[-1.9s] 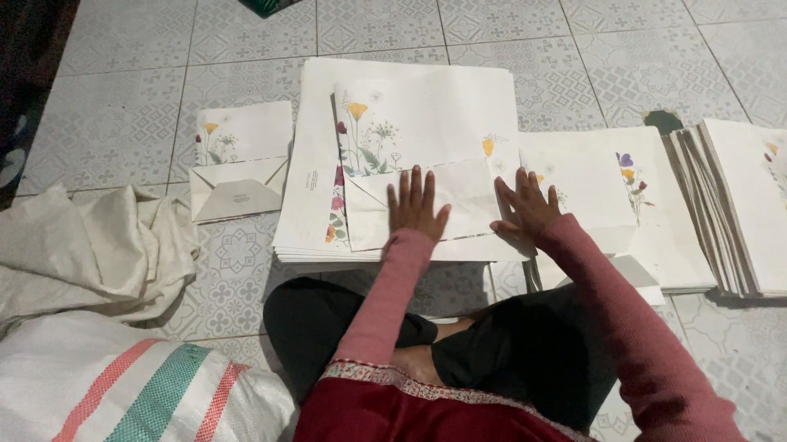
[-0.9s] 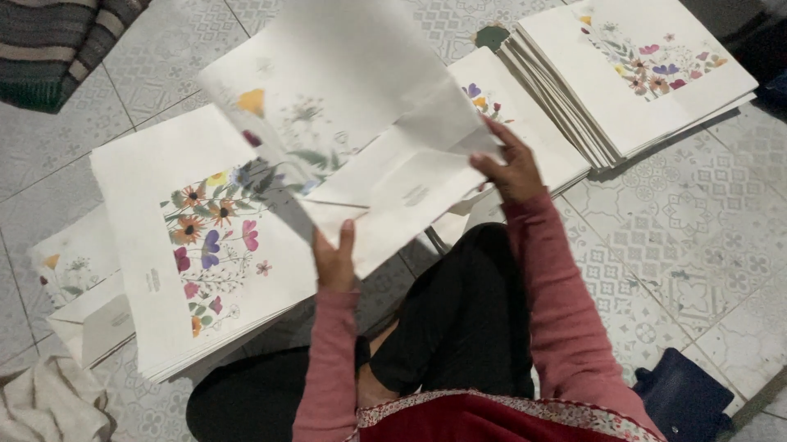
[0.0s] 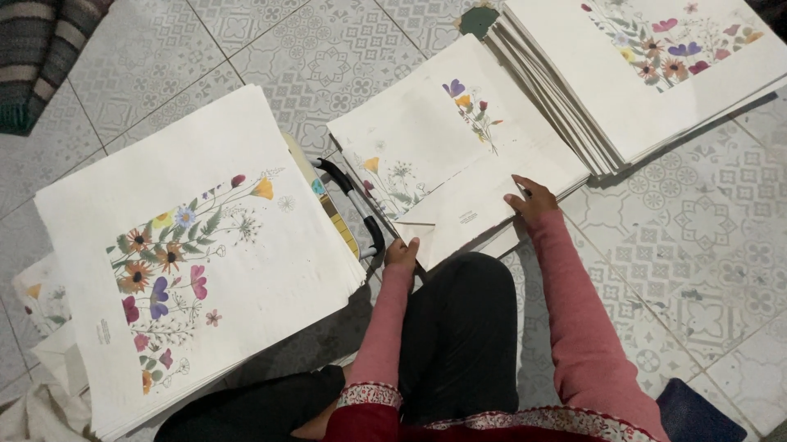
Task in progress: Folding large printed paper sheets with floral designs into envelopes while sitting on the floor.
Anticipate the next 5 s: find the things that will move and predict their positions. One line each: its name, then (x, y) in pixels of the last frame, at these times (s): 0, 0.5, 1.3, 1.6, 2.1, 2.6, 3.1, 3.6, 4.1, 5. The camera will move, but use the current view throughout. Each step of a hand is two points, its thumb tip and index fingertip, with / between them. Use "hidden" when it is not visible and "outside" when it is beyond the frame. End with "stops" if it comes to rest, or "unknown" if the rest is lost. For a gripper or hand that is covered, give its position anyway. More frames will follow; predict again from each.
folded floral paper bag: (430, 178) (437, 156) (428, 184) (431, 188) (418, 205) stops
large floral printed paper sheet: (197, 255) (197, 255) (197, 255) (197, 255) (197, 255) (197, 255) (197, 255) (147, 277) (145, 253) (208, 294)
left hand: (418, 239)/(409, 251) (445, 255)/(427, 254) (407, 255)/(400, 247) (434, 267)/(430, 241) (420, 297)/(422, 268) (193, 369)/(154, 353) (208, 393)/(185, 365) (183, 390)/(186, 374) outside (121, 397)/(98, 399)
right hand: (504, 195)/(512, 177) (523, 181)/(530, 169) (512, 199)/(516, 183) (511, 207)/(509, 182) (479, 171)/(479, 149) (305, 287)/(294, 253) (318, 320)/(310, 273) (313, 296)/(303, 289) (233, 119)/(226, 104) (308, 249)/(329, 211)

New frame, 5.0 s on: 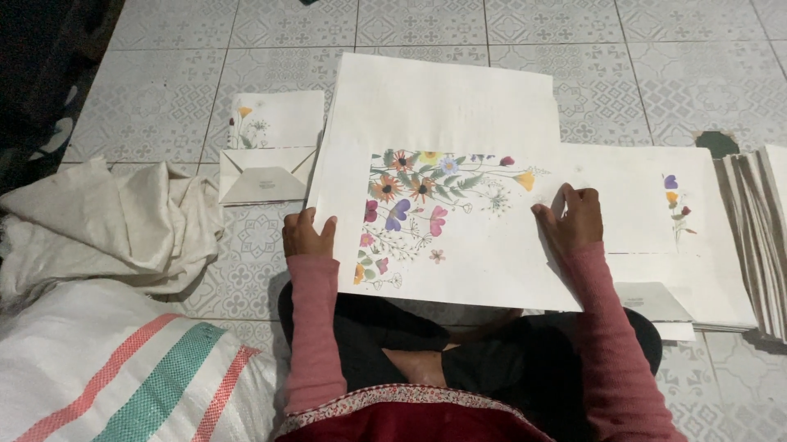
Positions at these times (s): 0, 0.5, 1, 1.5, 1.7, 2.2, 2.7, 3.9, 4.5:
large floral printed paper sheet: (440, 190) (441, 195) (411, 212) (400, 205) (382, 62) (439, 152) (459, 149) (443, 139) (441, 137)
left hand: (334, 221)/(315, 212) (315, 204)/(316, 202) (304, 154)/(313, 149) (304, 95)/(308, 70) (268, 126)/(243, 95) (264, 162)/(288, 162) (325, 186)/(326, 167) (319, 182)/(319, 197) (406, 206)/(393, 180)
right hand: (533, 207)/(566, 190) (556, 189)/(568, 175) (464, 114)/(465, 48) (412, 52)/(407, 47) outside (546, 159)/(554, 162) (566, 150)/(553, 149) (551, 177)/(562, 193) (466, 205)/(465, 171)

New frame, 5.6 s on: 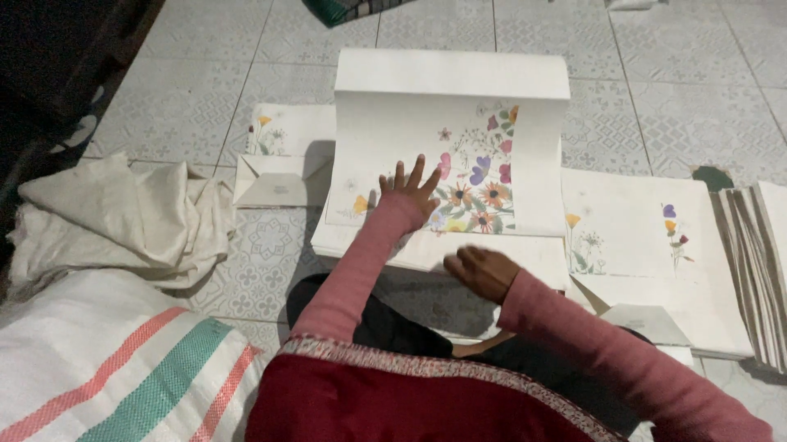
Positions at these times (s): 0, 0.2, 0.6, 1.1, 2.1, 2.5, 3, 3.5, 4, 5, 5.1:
large floral printed paper sheet: (445, 153) (446, 153) (458, 227) (455, 241) (443, 244) (454, 189) (466, 182) (482, 195) (467, 222) (447, 205) (455, 201)
left hand: (437, 198)/(437, 171) (432, 207)/(430, 184) (448, 190)/(444, 156) (433, 198)/(431, 173) (406, 158)/(384, 133) (415, 251)/(385, 199) (459, 279)/(464, 265) (466, 276)/(473, 266) (430, 184)/(438, 158) (478, 57)/(472, 73) (491, 48)/(486, 61)
right hand: (457, 269)/(449, 256) (465, 238)/(449, 224) (470, 327)/(464, 323) (402, 146)/(407, 128) (515, 136)/(518, 133) (549, 204)/(563, 203) (503, 280)/(497, 240) (535, 240)/(514, 213) (516, 276)/(513, 255) (548, 345)/(544, 265) (564, 238)/(561, 194)

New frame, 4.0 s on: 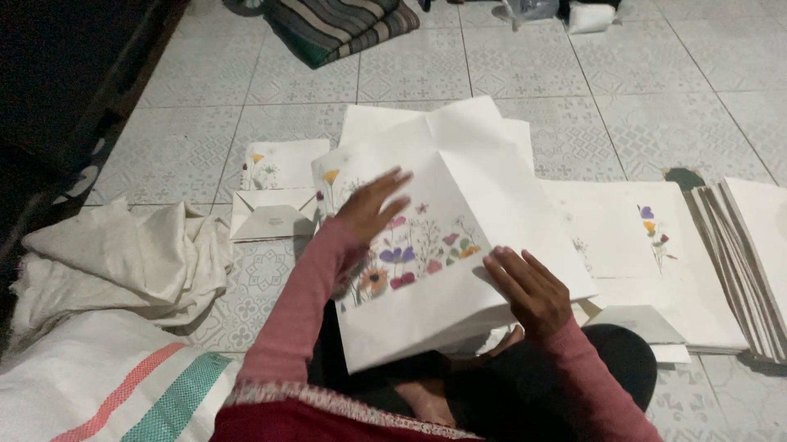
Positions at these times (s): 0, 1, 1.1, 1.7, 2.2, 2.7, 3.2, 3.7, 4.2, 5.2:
large floral printed paper sheet: (443, 233) (430, 221) (437, 216) (440, 210) (440, 199) (427, 207) (415, 203) (411, 205) (432, 195) (432, 205)
left hand: (405, 200)/(411, 176) (444, 81)/(441, 96) (455, 73)/(452, 84) (384, 165)/(341, 147) (388, 174)/(361, 167) (371, 209)/(369, 210) (355, 214)/(343, 206) (348, 216)/(338, 198) (411, 234)/(395, 210) (406, 192)/(398, 169)
right hand: (495, 282)/(488, 261) (529, 345)/(518, 268) (534, 241)/(529, 200) (489, 176)/(495, 192) (485, 162)/(487, 172) (482, 187)/(491, 201) (472, 191)/(488, 183) (471, 192)/(478, 194) (487, 185)/(494, 185) (432, 146)/(438, 127)

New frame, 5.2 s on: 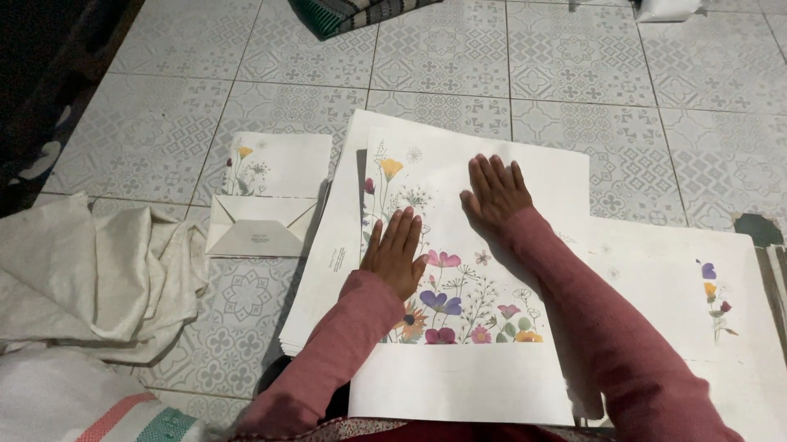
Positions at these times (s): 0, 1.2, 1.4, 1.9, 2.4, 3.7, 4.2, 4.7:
large floral printed paper sheet: (455, 270) (454, 276) (459, 293) stops
left hand: (425, 255)/(417, 219) (428, 203)/(416, 171) (425, 222)/(415, 185) (428, 228)/(420, 195) (426, 229)/(419, 195) (518, 171)/(520, 168) (517, 177)/(516, 176) (516, 210)/(514, 180)
right hand: (462, 194)/(472, 165) (515, 186)/(524, 185) (523, 202)/(540, 193) (525, 207)/(533, 196) (526, 206)/(537, 196) (530, 209)/(533, 213) (532, 212)/(536, 205) (528, 211)/(531, 203)

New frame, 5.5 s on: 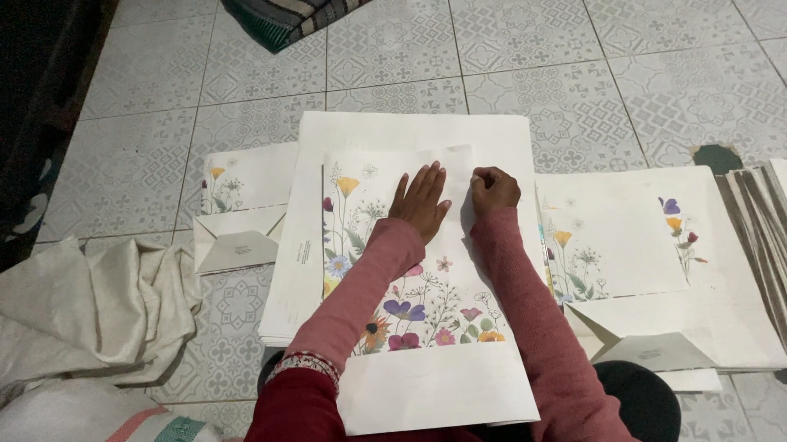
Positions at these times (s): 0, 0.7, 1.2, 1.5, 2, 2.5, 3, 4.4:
large floral printed paper sheet: (418, 280) (416, 263) (409, 278) (413, 276) (412, 271) (414, 266) (418, 262) (411, 268)
left hand: (449, 200)/(443, 173) (436, 165)/(436, 144) (429, 206)/(427, 179) (376, 206)/(357, 182) (400, 250)/(395, 219) (457, 148)/(457, 139) (465, 141)/(468, 141) (469, 138)/(464, 141)
right hand: (478, 182)/(475, 176) (440, 207)/(442, 174) (436, 273)/(433, 232) (440, 271)/(435, 232) (439, 265)/(443, 225) (443, 258)/(456, 217) (448, 240)/(466, 202) (477, 205)/(478, 198)

